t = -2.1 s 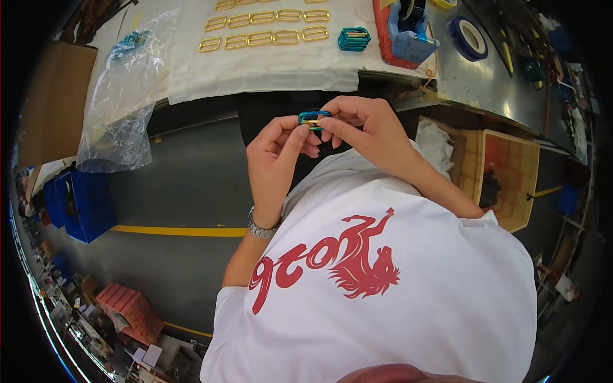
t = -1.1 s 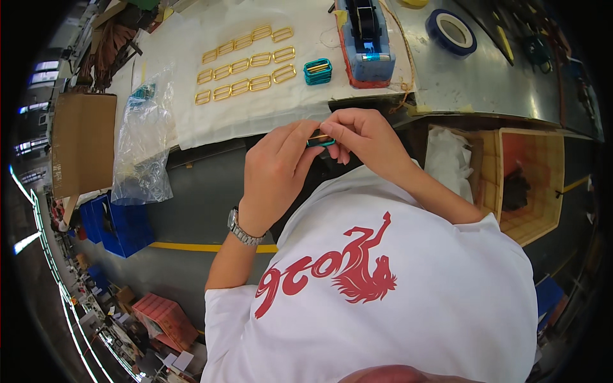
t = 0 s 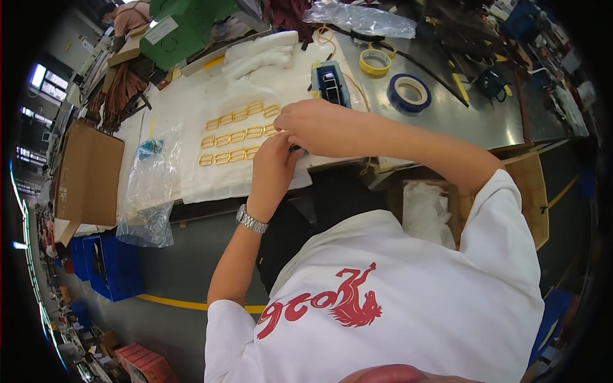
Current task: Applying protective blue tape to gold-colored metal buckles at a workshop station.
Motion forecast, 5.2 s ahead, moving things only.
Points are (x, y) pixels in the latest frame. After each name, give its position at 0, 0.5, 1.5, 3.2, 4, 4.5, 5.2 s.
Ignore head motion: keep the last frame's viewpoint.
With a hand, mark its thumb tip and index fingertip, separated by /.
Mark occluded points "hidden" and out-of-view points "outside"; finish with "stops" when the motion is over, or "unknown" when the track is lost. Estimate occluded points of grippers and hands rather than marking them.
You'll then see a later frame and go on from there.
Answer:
stack of blue-taped buckles: (294, 146) (294, 148) (305, 146) hidden (264, 156) (295, 186) (307, 232)
left hand: (297, 153)/(293, 136) (293, 157)/(290, 139) (294, 167)/(285, 147) (284, 166)/(278, 147) (271, 167)/(265, 144) (294, 195)/(295, 185) (303, 241)/(304, 230)
right hand: (297, 143)/(289, 136) (297, 155)/(297, 140) (315, 153)/(305, 138) (272, 168)/(276, 159) (275, 169)/(274, 148) (293, 198)/(301, 190) (304, 242)/(305, 225)

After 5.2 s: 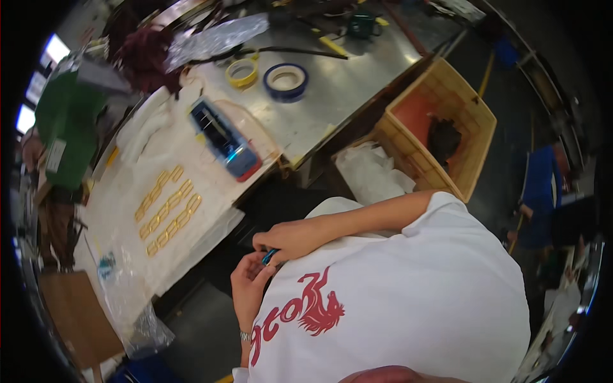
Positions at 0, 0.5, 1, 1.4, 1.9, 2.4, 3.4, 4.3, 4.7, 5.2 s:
stack of blue-taped buckles: (270, 257) (258, 283) (232, 284) (227, 309) (148, 346) (113, 284) (115, 262) (113, 258) (107, 256) (104, 249)
clear plastic bag: (129, 302) (129, 302) (129, 302) (129, 302) (123, 295) (124, 278) (132, 286) (131, 287) (130, 295) (131, 288)
left hand: (272, 267)/(267, 256) (264, 285)/(263, 274) (239, 278)/(234, 267) (237, 298)/(233, 288) (147, 340)/(146, 337) (116, 296)/(117, 284) (123, 261)/(120, 263) (119, 256)/(111, 261) (114, 254)/(107, 258) (110, 244)/(106, 254)
right hand: (273, 267)/(265, 251) (261, 284)/(252, 276) (229, 276)/(236, 266) (223, 303)/(216, 289) (157, 338)/(124, 339) (133, 329)/(108, 333) (134, 247)/(125, 241) (134, 250)/(127, 244) (128, 267)/(133, 248) (130, 263)/(136, 250)

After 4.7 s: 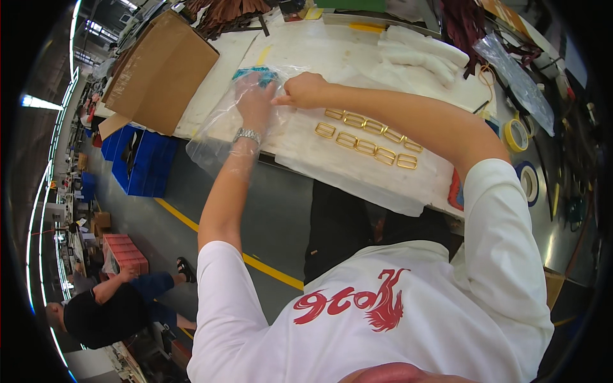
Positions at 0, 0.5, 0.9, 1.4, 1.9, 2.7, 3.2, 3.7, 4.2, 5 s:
stack of blue-taped buckles: (267, 78) (269, 71) (245, 80) (270, 68) (266, 70) (266, 72) (259, 75) (259, 81) stops
clear plastic bag: (238, 117) (243, 114) (244, 123) (263, 112) (268, 107) (274, 106) (270, 111) (268, 115) (264, 117) (234, 121)
left hand: (273, 83)/(261, 76) (278, 73)/(263, 73) (276, 81)/(259, 79) (291, 70)/(281, 67) (286, 66)/(274, 71) (289, 68)/(283, 77) (284, 68)/(278, 75) (288, 71)/(279, 74) (265, 103)/(260, 101) (350, 246)/(347, 243)
right hand: (274, 106)/(294, 100) (278, 106)/(295, 104) (269, 95)/(294, 103) (299, 90)/(307, 92) (300, 63)/(314, 55) (310, 67)/(320, 69) (319, 68)/(325, 67) (318, 75)/(323, 75) (311, 74)/(317, 76) (286, 161)/(309, 158)

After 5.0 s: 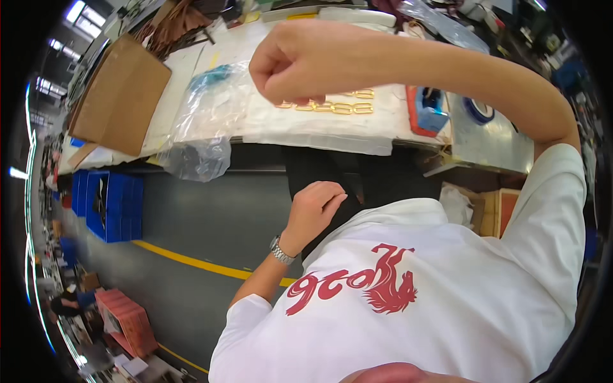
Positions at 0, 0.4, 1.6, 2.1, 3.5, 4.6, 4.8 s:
gold metal buckle: (362, 108) (362, 108) (372, 98) (442, 156) (441, 163) (433, 162) (435, 159)
strip of blue tape: hidden hidden (448, 114) (445, 155) (448, 144) (441, 141) (443, 139)
left hand: (346, 201)/(342, 198) (367, 115)/(367, 111) (370, 101)/(366, 100) (447, 155)/(441, 161) (447, 162)/(441, 155) (437, 151)/(435, 159) (437, 147)/(436, 159)
right hand: (282, 96)/(301, 95) (453, 213)/(449, 217) (449, 111)/(448, 114) (449, 170)/(439, 167) (448, 175)/(438, 162) (438, 179)/(438, 157) (440, 175)/(440, 154)

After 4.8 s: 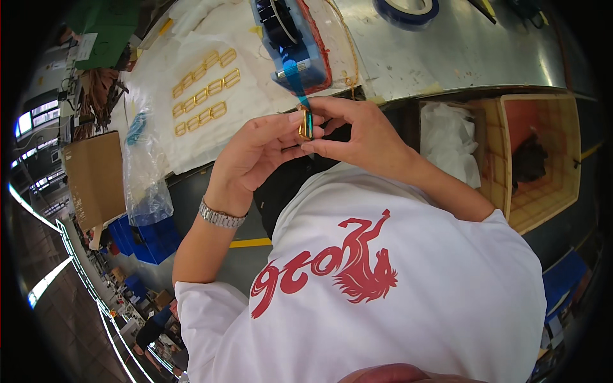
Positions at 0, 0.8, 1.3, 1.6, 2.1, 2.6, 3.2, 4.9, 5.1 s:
gold metal buckle: (306, 123) (309, 108) (308, 119) (310, 122) (300, 109) (298, 102) (294, 92) (307, 151) (314, 151)
strip of blue tape: (301, 93) (303, 85) (301, 96) (305, 97) (296, 84) (295, 81) (292, 77) hidden hidden
left hand: (289, 115)/(313, 117) (299, 106)/(315, 114) (307, 134)/(300, 124) (307, 137)/(302, 125) (298, 103)/(297, 111) (292, 92)/(287, 106) (289, 119)/(281, 97) (299, 152)/(304, 146) (306, 150)/(310, 152)
right hand: (310, 147)/(306, 114) (306, 128)/(308, 97) (304, 136)/(303, 117) (308, 144)/(307, 125) (312, 143)/(303, 125) (300, 123)/(293, 88) (291, 104)/(292, 92) (310, 141)/(314, 140) (313, 143)/(316, 146)

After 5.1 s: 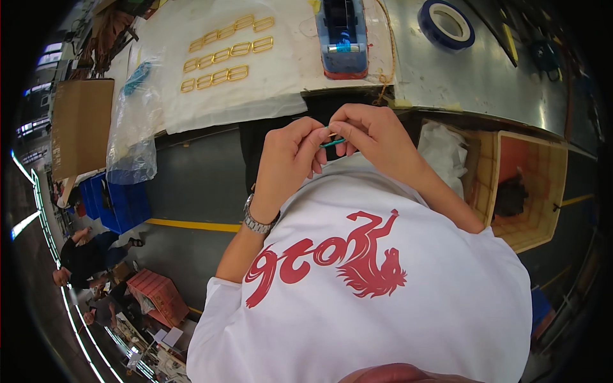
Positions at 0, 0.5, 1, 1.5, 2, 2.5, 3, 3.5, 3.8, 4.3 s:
gold metal buckle: (332, 137) (328, 128) (280, 67) (289, 57) stops
gold metal buckle: (239, 73) (239, 73) (239, 73) (239, 73) (239, 63) (239, 52) (286, 75) (344, 109) stops
strip of blue tape: hidden hidden hidden hidden (355, 41) (347, 36) (352, 73) (348, 87) (346, 85) (344, 81)
left hand: (324, 134)/(325, 138) (321, 142)/(320, 117) (279, 75)/(274, 57) (234, 64)/(231, 58) (240, 77)/(243, 71) (231, 54)/(236, 52) (272, 73)/(279, 77) (341, 101)/(338, 110) (343, 101)/(340, 109) (343, 106)/(336, 101)
right hand: (335, 128)/(335, 133) (330, 125)/(328, 127) (331, 116)/(323, 111) (405, 51)/(391, 45) (365, 37)/(360, 41) (347, 41)/(350, 41) (355, 88)/(355, 89) (360, 119)/(343, 112) (355, 124)/(337, 114) (345, 123)/(337, 114)

